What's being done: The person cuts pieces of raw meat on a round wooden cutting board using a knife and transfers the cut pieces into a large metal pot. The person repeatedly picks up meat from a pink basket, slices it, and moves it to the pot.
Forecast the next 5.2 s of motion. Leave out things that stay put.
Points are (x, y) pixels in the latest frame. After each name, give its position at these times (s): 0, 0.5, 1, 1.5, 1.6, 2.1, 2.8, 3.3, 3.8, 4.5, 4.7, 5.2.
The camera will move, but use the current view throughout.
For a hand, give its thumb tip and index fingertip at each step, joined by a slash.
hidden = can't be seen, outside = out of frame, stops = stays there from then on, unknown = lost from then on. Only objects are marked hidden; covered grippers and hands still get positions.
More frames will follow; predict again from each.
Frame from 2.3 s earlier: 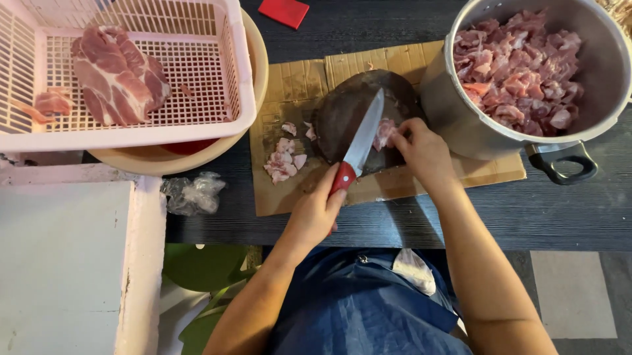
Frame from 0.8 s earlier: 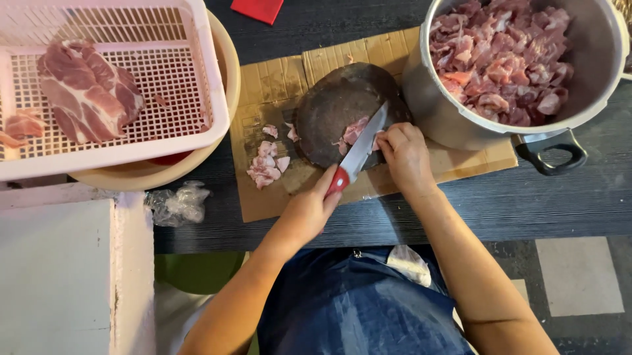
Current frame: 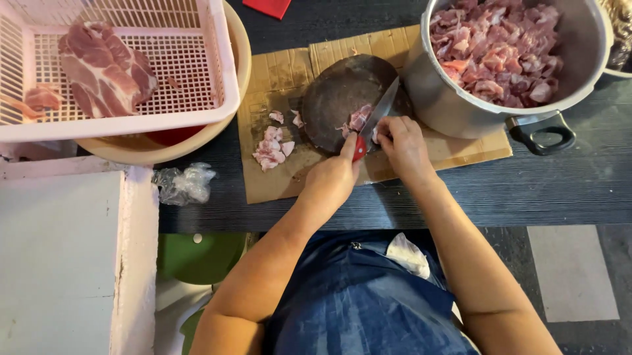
red-handled knife: (370, 128) (363, 148) (322, 143) (296, 149) (300, 148) (349, 144) (352, 153) (358, 147) (364, 139) (358, 156) (345, 150) (347, 148)
small pink chunk of raw meat: (361, 118) (362, 123) (362, 123) (364, 129) (363, 118) (373, 127) (367, 128) (362, 124) (362, 123) (372, 130) stops
left hand: (359, 168)/(352, 137) (348, 190)/(343, 156) (314, 173)/(306, 151) (293, 183)/(286, 156) (294, 185)/(288, 160) (340, 179)/(335, 155) (345, 186)/(335, 159) (350, 181)/(341, 154) (358, 172)/(348, 145) (347, 191)/(337, 162) (333, 190)/(327, 160) (339, 181)/(332, 158)
right hand: (379, 137)/(383, 125) (369, 160)/(370, 154) (492, 74)/(487, 40) (358, 132)/(370, 122) (358, 117)/(369, 112) (383, 124)/(385, 114) (378, 130)/(382, 127) (378, 129)/(382, 126) (377, 127)/(381, 123) (408, 121)/(414, 114) (525, 59)/(536, 46) (369, 131)/(371, 128)

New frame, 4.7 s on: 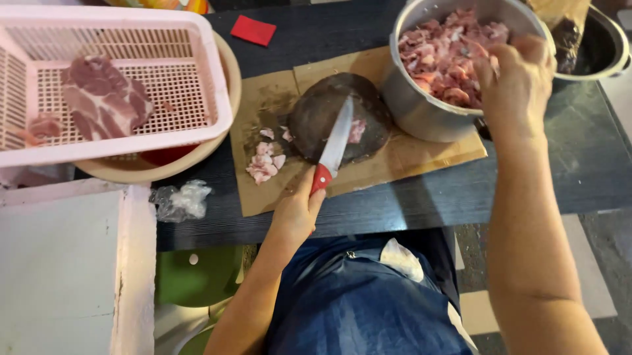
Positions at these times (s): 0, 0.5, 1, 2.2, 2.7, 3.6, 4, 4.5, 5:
red-handled knife: (331, 156) (333, 155) (330, 155) (318, 130) (281, 146) (308, 138) (297, 140) (321, 147) (329, 149)
small pink chunk of raw meat: (355, 131) (351, 135) (349, 131) (345, 128) (345, 128) (344, 129) (337, 129) (344, 129) (346, 135)
left hand: (322, 193)/(315, 167) (328, 185)/(320, 165) (324, 186)/(316, 164) (307, 157)/(307, 144) (292, 153)/(285, 142) (303, 171)/(294, 151) (298, 173)/(290, 151) (315, 176)/(307, 157) (320, 180)/(314, 160)
right hand: (480, 66)/(487, 54) (353, 140)/(354, 137) (355, 140)/(355, 138) (331, 140)/(331, 131) (329, 127)/(326, 122) (350, 143)/(348, 125) (337, 134)/(342, 126) (356, 132)/(357, 124) (353, 135)/(358, 130)

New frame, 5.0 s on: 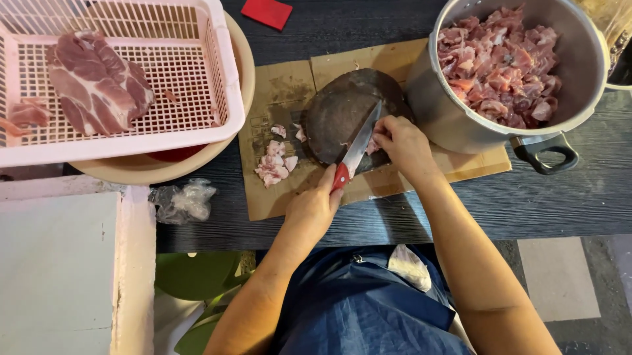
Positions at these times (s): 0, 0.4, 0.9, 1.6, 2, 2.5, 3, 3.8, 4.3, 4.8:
red-handled knife: (353, 156) (359, 156) (364, 162) (354, 161) (362, 134) (338, 120) (341, 154) (310, 149) (325, 152) (344, 166)
small pink chunk of raw meat: (373, 143) (379, 146) (381, 147) (390, 143) (391, 144) (390, 146) (380, 134) (371, 135) (371, 140) (375, 149)
left hand: (342, 191)/(335, 166) (349, 190)/(341, 165) (356, 196)/(345, 172) (341, 198)/(331, 167) (350, 168)/(341, 139) (334, 150)/(325, 130) (336, 189)/(332, 166) (304, 184)/(298, 161) (318, 189)/(312, 166) (337, 201)/(332, 178)
right hand: (375, 137)/(380, 132) (380, 139)/(382, 135) (383, 135)/(383, 132) (390, 146)/(391, 138) (392, 149)/(388, 141) (396, 149)/(389, 120) (396, 129)/(394, 118) (371, 140)/(377, 134) (381, 141)/(377, 130) (378, 145)/(383, 142)

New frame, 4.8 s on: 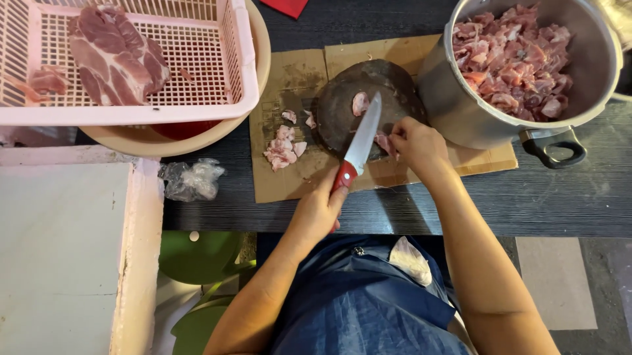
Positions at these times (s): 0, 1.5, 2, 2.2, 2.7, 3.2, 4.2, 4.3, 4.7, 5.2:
red-handled knife: (357, 155) (360, 151) (360, 153) (361, 155) (366, 148) (369, 142) (336, 119) (322, 120) (316, 133) (330, 147)
small pink chunk of raw meat: (385, 143) (377, 132) hidden hidden hidden hidden (374, 131) (369, 130) hidden hidden
left hand: (348, 189)/(343, 166) (359, 187)/(348, 163) (361, 187)/(349, 162) (359, 192)/(349, 166) (366, 182)/(354, 159) (369, 179)/(354, 154) (333, 148)/(327, 127) (318, 150)/(313, 129) (308, 165)/(309, 145) (322, 179)/(318, 150)
right hand: (389, 139)/(394, 137) (377, 140)/(382, 137) (378, 137)/(384, 137) (379, 138)/(385, 137) (380, 137)/(385, 134) (378, 135)/(382, 131) (381, 127)/(385, 112) (366, 133)/(374, 123) (471, 58)/(485, 57) (396, 104)/(399, 93)

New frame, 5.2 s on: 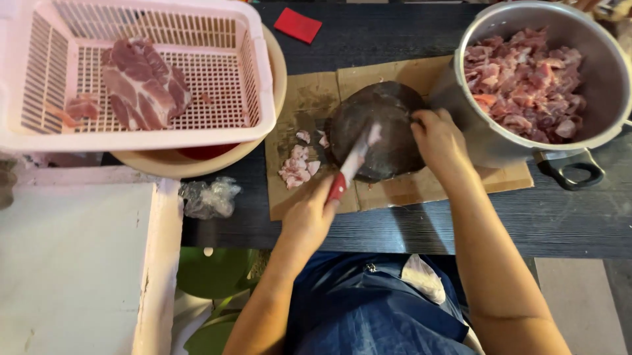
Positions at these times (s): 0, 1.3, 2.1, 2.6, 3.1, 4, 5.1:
red-handled knife: (349, 170) (312, 175) (266, 170) (258, 174) (240, 191) (286, 171) (380, 128)
small fatty strip of meat: (83, 107) (83, 107) (83, 107) (83, 107) (95, 114) (369, 121) (371, 117)
left hand: (340, 201)/(336, 172) (304, 211)/(299, 188) (262, 202)/(257, 181) (251, 197)/(252, 178) (242, 198)/(244, 174) (282, 211)/(274, 181) (369, 158)/(365, 127)
right hand: (412, 126)/(415, 115) (507, 97)/(510, 81) (303, 133)/(302, 125) (135, 130)/(115, 110) (104, 114)/(100, 119) (384, 135)/(369, 127) (372, 136)/(373, 137)

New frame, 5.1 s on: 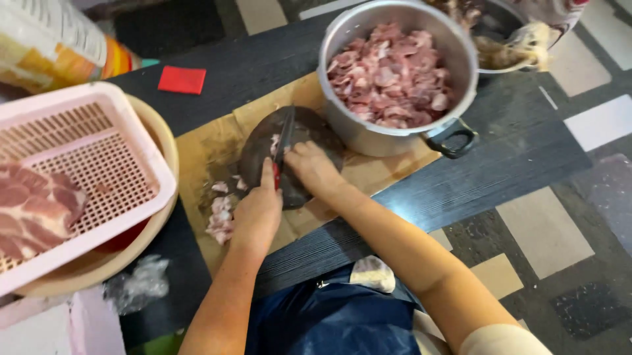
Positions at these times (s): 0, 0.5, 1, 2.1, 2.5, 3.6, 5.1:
red-handled knife: (279, 158) (248, 164) (274, 204) (277, 196) (272, 208) (205, 216) (181, 242)
small fatty strip of meat: (276, 145) (284, 156) (281, 150) (281, 146) (279, 145) hidden hidden
large marbled slab of meat: (32, 209) (32, 209) (32, 209) (32, 209) (32, 209) (32, 209) (100, 155)
left hand: (278, 191)/(266, 161) (257, 192)/(233, 165) (275, 245)/(260, 212) (279, 235)/(266, 203) (274, 244)/(261, 211) (214, 250)/(201, 227) (189, 275)/(180, 246)
right hand: (285, 162)/(287, 162) (303, 164)/(302, 158) (297, 170)/(299, 157) (294, 154)/(299, 152) (311, 139)/(309, 129) (370, 57)/(372, 46) (80, 118)/(59, 119)

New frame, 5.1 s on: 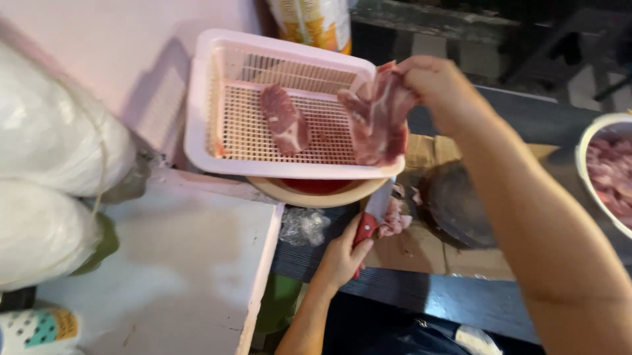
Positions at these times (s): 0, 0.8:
large marbled slab of meat: (380, 114) (481, 203)
right hand: (409, 84)/(394, 77) (528, 222)/(530, 209)

